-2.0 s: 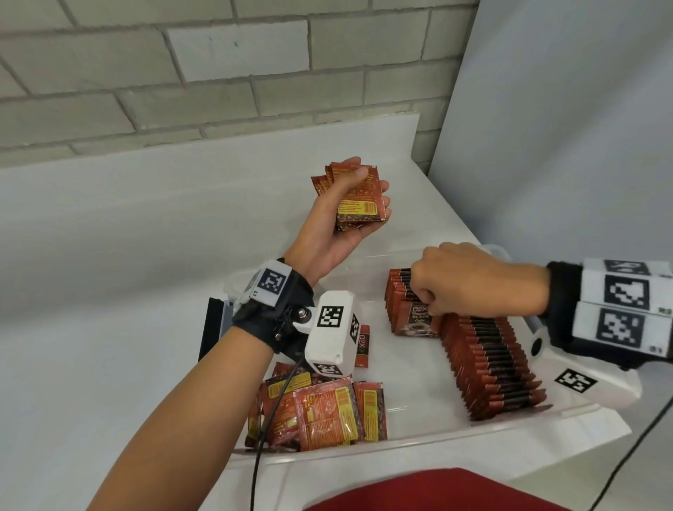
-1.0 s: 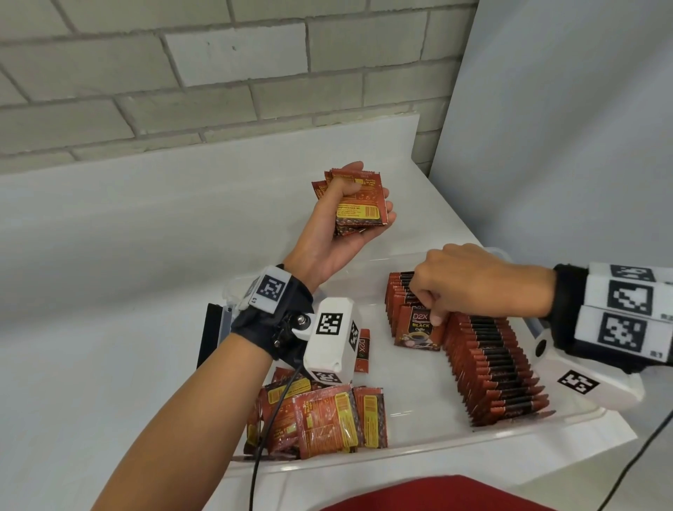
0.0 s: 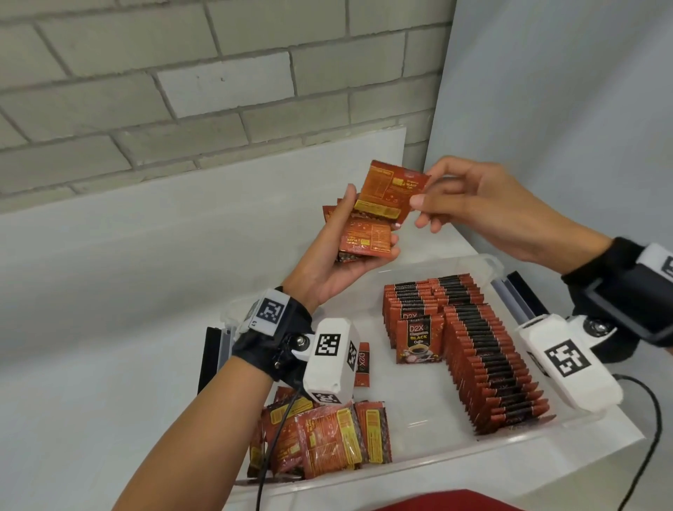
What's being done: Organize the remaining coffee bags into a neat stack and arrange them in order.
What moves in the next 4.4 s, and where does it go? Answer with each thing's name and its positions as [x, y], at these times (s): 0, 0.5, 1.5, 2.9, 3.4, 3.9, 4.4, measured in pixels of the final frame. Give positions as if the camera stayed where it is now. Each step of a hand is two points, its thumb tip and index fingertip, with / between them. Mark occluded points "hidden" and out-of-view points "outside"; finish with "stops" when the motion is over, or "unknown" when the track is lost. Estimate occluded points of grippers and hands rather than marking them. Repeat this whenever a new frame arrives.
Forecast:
small stack of red coffee sachets: [362, 234] [350, 229] [345, 219] [348, 221] stops
red coffee sachet: [391, 193] [395, 222] [412, 374] [417, 341] [420, 344] [422, 338] [422, 338]
red coffee sachet: hidden hidden hidden hidden hidden [373, 220] [387, 197]
left hand: [354, 190]/[389, 205] [373, 219]/[371, 191] [359, 202]/[355, 185] [357, 200]/[357, 189] [360, 210]/[361, 188] [375, 219]/[368, 182] [350, 189]/[367, 194]
right hand: [413, 202]/[413, 195] [420, 208]/[413, 207] [414, 368]/[437, 356] [419, 320]/[416, 314] [421, 321]/[439, 326] [387, 239]/[393, 237] [408, 208]/[409, 200]

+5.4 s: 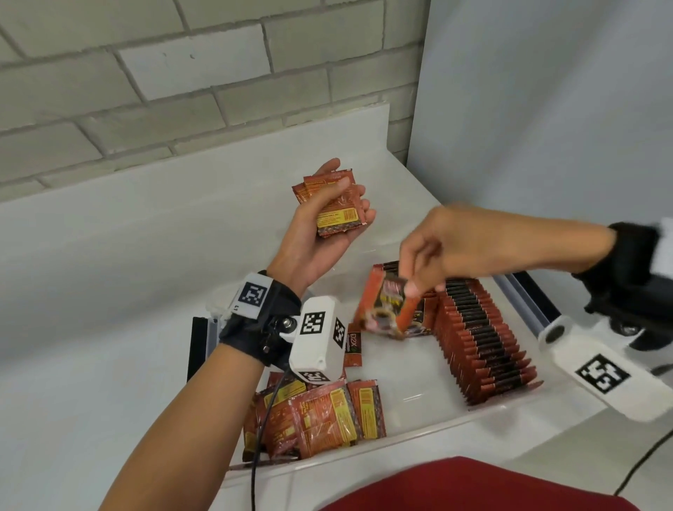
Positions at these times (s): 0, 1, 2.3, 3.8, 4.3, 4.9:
small stack of red coffee sachets: [333, 203] [332, 202] [347, 212] [331, 202] stops
red coffee sachet: [387, 303] [409, 319] [412, 319] [412, 319] hidden hidden
red coffee sachet: hidden hidden [363, 207] [370, 273] [410, 344] [411, 323]
left hand: [349, 186]/[344, 164] [346, 185]/[344, 165] [368, 196]/[368, 174] [341, 178]/[346, 165] stops
right hand: [400, 294]/[402, 289] [420, 297]/[427, 293] [377, 209]/[381, 189] [384, 278]/[378, 269] [413, 336]/[425, 323] [418, 301]/[418, 296]

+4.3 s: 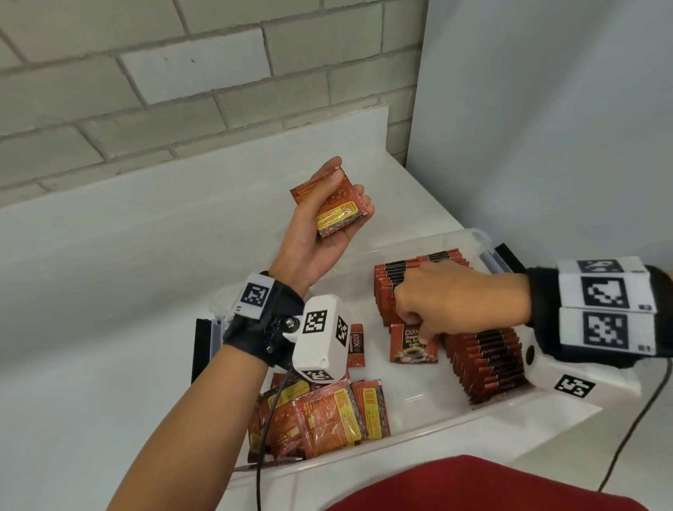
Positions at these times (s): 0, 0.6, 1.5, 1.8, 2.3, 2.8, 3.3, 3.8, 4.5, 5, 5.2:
red coffee sachet: [413, 343] [413, 322] [414, 329] [418, 323] [418, 323] [418, 323] [418, 323] hidden hidden hidden hidden
red coffee sachet: hidden hidden hidden hidden [361, 198] [378, 218] [384, 204] [405, 316] [414, 327] stops
left hand: [342, 178]/[346, 166] [343, 179]/[347, 165] [342, 182]/[348, 165] [355, 195]/[352, 163] [334, 167]/[369, 173] [369, 205]/[368, 173] [363, 194]/[354, 161] [350, 183]/[349, 167] [349, 186]/[351, 167] [346, 193]/[355, 172] [348, 195]/[357, 173]
right hand: [415, 335]/[427, 322] [420, 300]/[420, 296] [417, 341]/[417, 342] [383, 282]/[402, 285] [374, 213]/[373, 199] [395, 193]/[379, 189] [383, 219]/[379, 209] [408, 313]/[417, 309] [424, 306]/[434, 303] [420, 323]/[430, 302] [417, 328]/[425, 303]

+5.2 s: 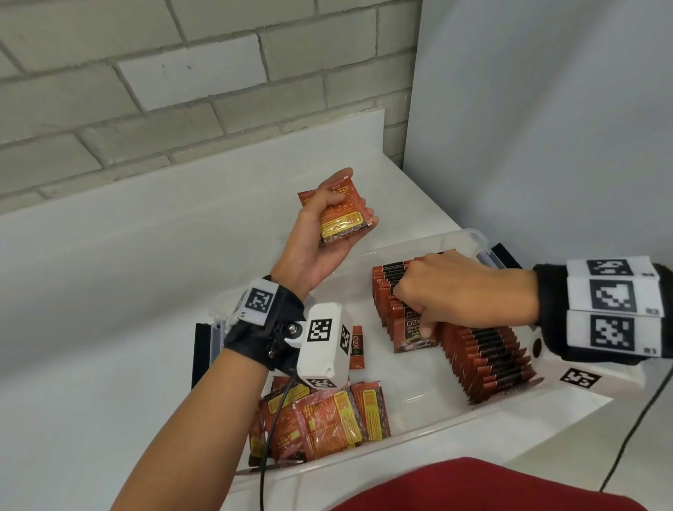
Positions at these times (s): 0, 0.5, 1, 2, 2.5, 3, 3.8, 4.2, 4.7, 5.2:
small stack of red coffee sachets: [338, 212] [344, 212] [348, 221] [332, 211] [336, 214] [338, 215] [339, 215] [370, 218] hidden hidden
red coffee sachet: hidden hidden [369, 181] [384, 203] [468, 380] [509, 381] [509, 383] [515, 384] stops
red coffee sachet: hidden hidden hidden hidden hidden hidden hidden hidden [433, 230] [429, 261]
left hand: [345, 198]/[354, 176] [365, 198]/[363, 166] [321, 168]/[376, 183] [358, 192]/[354, 164] [349, 186]/[355, 172] [349, 187]/[355, 174] [349, 201]/[357, 174] [387, 211]/[388, 175] [387, 190]/[443, 228] [426, 236]/[443, 223]
right hand: [416, 329]/[423, 304] [370, 263]/[395, 247] [386, 198]/[389, 190] [385, 224]/[385, 220] [481, 384]/[477, 386] [506, 373]/[495, 369] [506, 370]/[504, 376] [453, 271]/[451, 263] [447, 247]/[448, 238] [461, 237]/[447, 226]

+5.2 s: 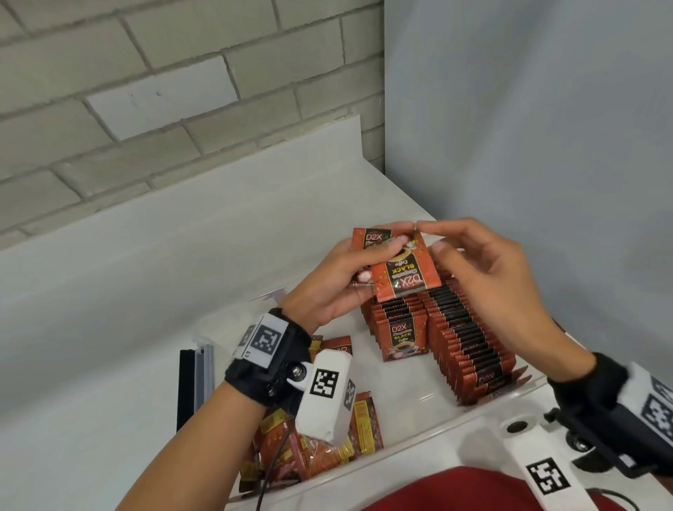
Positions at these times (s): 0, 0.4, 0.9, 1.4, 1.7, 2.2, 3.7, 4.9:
red coffee sachet: [405, 268] [406, 247] [393, 332] [400, 336] [399, 334] [401, 337] hidden hidden
red coffee sachet: [370, 251] [361, 235] [344, 231] [343, 231] [346, 232] [347, 233] [403, 342] [399, 343]
left hand: [399, 244]/[416, 228] [390, 231]/[401, 221] [360, 210]/[370, 201] [357, 210]/[368, 201] [361, 216]/[371, 202] [370, 224]/[373, 214] [366, 296]/[370, 296] [369, 307]/[410, 268]
right hand: [433, 241]/[419, 232] [410, 262]/[414, 263] [405, 312]/[396, 297] [419, 354]/[416, 346] [420, 352]/[419, 337] [421, 352]/[416, 343] [424, 351]/[424, 339] [430, 394]/[417, 373]

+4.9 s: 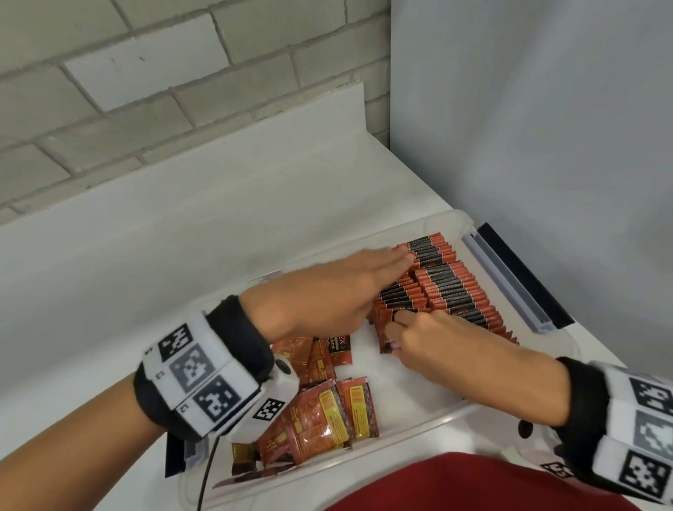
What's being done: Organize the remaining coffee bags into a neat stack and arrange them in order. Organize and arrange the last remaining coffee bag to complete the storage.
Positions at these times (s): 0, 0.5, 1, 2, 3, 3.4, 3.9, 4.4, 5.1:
loose bunch of red and yellow coffee sachets: [309, 421] [309, 421] [309, 421] [309, 421] [302, 419] [302, 420] [305, 422] [295, 369] [309, 214]
left hand: [366, 292]/[411, 251] [349, 326]/[409, 269] [375, 342]/[406, 292] [371, 356]/[405, 323] [273, 412]/[293, 358] [253, 437]/[300, 379] [246, 437]/[285, 407] [275, 357]/[287, 342] [275, 154]/[343, 189]
right hand: [428, 380]/[416, 359] [395, 339]/[383, 330] [407, 340]/[379, 327] [412, 347]/[380, 323] [327, 420]/[324, 366] [314, 414]/[319, 385] [311, 430]/[303, 401] [293, 347]/[289, 357] [300, 206]/[290, 177]

